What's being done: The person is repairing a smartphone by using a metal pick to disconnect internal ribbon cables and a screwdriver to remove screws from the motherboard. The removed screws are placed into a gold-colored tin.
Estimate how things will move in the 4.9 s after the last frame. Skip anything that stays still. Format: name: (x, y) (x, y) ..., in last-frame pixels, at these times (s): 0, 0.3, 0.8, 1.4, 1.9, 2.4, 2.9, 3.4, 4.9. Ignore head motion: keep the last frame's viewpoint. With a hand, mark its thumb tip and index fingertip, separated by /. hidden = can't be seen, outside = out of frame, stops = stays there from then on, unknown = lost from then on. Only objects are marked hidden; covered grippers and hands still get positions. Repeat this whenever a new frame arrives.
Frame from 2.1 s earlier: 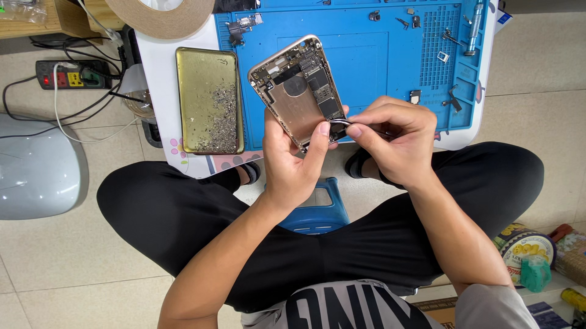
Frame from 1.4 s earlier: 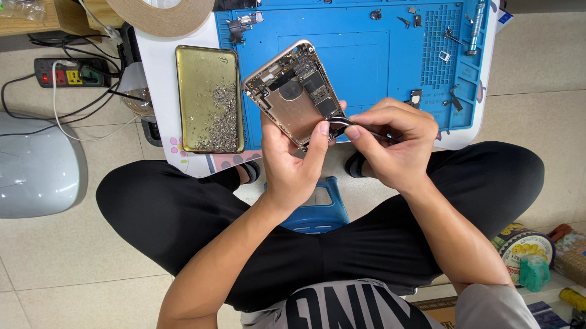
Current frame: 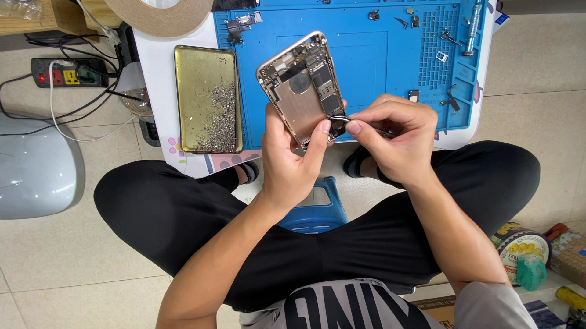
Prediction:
opened smartphone chassis: (300, 89) (293, 88) (292, 89) (289, 94) (288, 92) (289, 94) (288, 93) (289, 93) (289, 111)
curved metal tweezers: (361, 125) (357, 126) (354, 125) (351, 130) (352, 133) (351, 133) (352, 133) (350, 132) (358, 139)
left hand: (335, 119)/(313, 102) (328, 119)/(305, 99) (325, 118)/(304, 98) (331, 121)/(301, 98) (333, 119)/(305, 101) (329, 125)/(304, 102) (332, 124)/(303, 101) (328, 125)/(302, 101) (339, 132)/(313, 109)
right hand: (348, 121)/(351, 120) (346, 120)/(348, 119) (343, 120)/(346, 119) (340, 123)/(341, 122) (342, 127)/(345, 127) (342, 126)/(345, 126) (345, 128)/(347, 129) (343, 126)/(345, 127) (346, 133)/(351, 135)

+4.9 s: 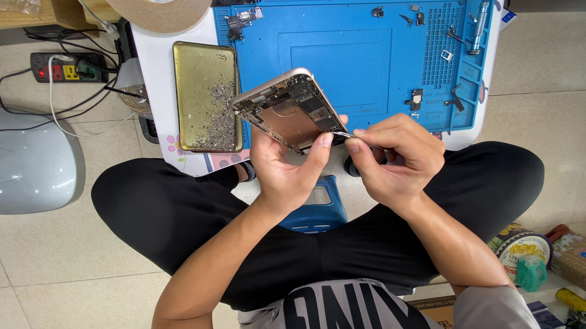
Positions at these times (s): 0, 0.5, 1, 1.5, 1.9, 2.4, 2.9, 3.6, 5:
opened smartphone chassis: (290, 111) (291, 117) (287, 107) (288, 112) (291, 118) (290, 118) (293, 123) (293, 123) (287, 119)
left hand: (341, 134)/(315, 110) (345, 134)/(320, 115) (336, 135)/(311, 113) (342, 138)/(317, 114) (345, 140)/(317, 116) (344, 140)/(320, 121) (339, 136)/(314, 116) (341, 135)/(324, 124) (330, 134)/(305, 104)
right hand: (348, 134)/(353, 137) (346, 134)/(352, 136) (345, 134)/(351, 137) (351, 139)/(358, 141) (349, 141)/(356, 142) (347, 142)/(352, 143) (353, 143)/(355, 146) (354, 140)/(354, 149) (348, 134)/(353, 134)

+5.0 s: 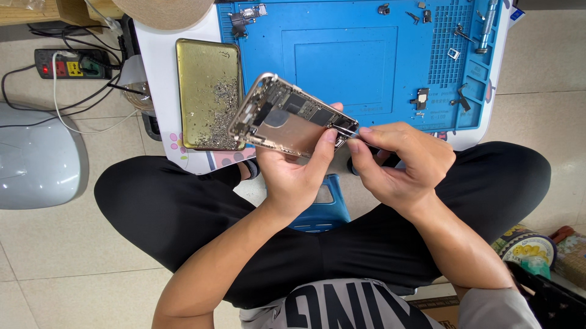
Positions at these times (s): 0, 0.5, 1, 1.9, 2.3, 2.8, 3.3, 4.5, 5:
opened smartphone chassis: (291, 119) (290, 136) (291, 138) (289, 150) (285, 148) (315, 130) (332, 123) (323, 130) (322, 135)
curved metal tweezers: (359, 138) (355, 140) (353, 141) (349, 143) (347, 143) (363, 121) (376, 116) (349, 131) (344, 137)
left hand: (334, 134)/(309, 104) (337, 139)/(324, 123) (335, 139)/(323, 126) (331, 134)/(297, 131) (309, 130)/(268, 124) (300, 182)/(298, 114) (319, 127)/(311, 104) (318, 131)/(327, 104) (321, 127)/(319, 121)
right hand: (352, 134)/(358, 135) (349, 138)/(356, 138) (348, 140)/(355, 140) (343, 140)/(351, 145) (333, 130)/(343, 139) (360, 119)/(368, 128) (374, 114)/(382, 124) (355, 130)/(356, 137) (346, 140)/(348, 144)

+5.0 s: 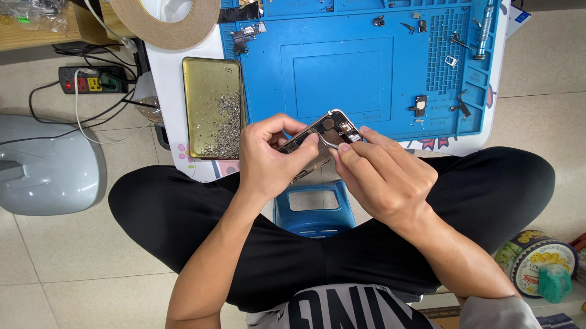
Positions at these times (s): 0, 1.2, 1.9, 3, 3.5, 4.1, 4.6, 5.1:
opened smartphone chassis: (315, 144) (317, 143) (318, 144) (317, 144) (318, 147) (320, 146) (324, 152) (332, 153)
curved metal tweezers: (335, 146) (335, 145) (343, 146) (342, 146) (344, 145) (346, 146) (390, 131) (377, 136)
left hand: (315, 137)/(313, 130) (318, 134)/(313, 129) (322, 136)/(316, 132) (323, 135)/(318, 134) (327, 137)/(321, 138) (326, 136)/(318, 138) (326, 145)/(315, 149) (333, 146)/(328, 148)
right hand: (336, 148)/(339, 152) (341, 145)/(342, 153) (344, 144)/(344, 152) (350, 143)/(347, 154) (355, 145)/(351, 151) (353, 147)/(350, 151) (355, 138)/(360, 121) (342, 143)/(349, 142)

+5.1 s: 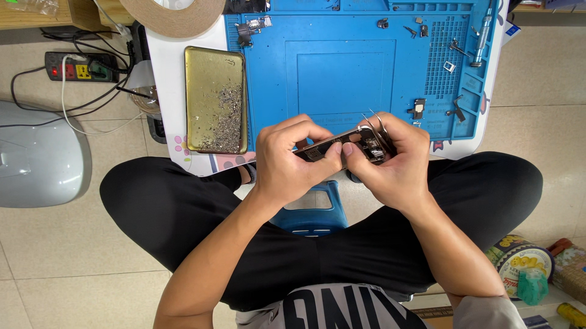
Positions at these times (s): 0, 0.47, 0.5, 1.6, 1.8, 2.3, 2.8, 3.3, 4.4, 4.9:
curved metal tweezers: (382, 134) (382, 133) (382, 133) (386, 135) (386, 132) (389, 135) (387, 135) (387, 133) (394, 118) (365, 145)
right hand: (346, 140)/(354, 139) (348, 139)/(355, 135) (348, 139)/(355, 135) (352, 136)/(365, 135) (352, 136)/(363, 132) (350, 138)/(362, 132) (349, 140)/(360, 136) (347, 143)/(361, 137) (377, 140)/(383, 105) (374, 142)/(378, 138)

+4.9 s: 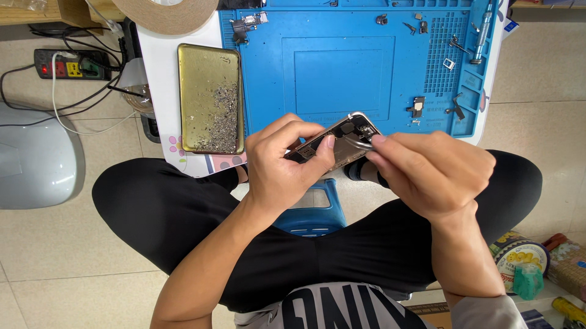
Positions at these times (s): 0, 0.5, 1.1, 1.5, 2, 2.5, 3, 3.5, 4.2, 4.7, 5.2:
curved metal tweezers: (364, 146) (354, 147) (352, 146) (352, 149) (355, 147) (353, 146) (354, 145) (358, 145) (357, 146) (357, 148) (357, 151)
right hand: (373, 144)/(378, 139) (361, 145)/(364, 140) (361, 150)/(362, 142) (361, 154)/(361, 146) (363, 150)/(364, 142) (362, 147)/(363, 141) (363, 147)/(363, 141) (363, 143)/(365, 142) (365, 143)/(365, 145) (363, 146)/(366, 145) (362, 149)/(366, 147)

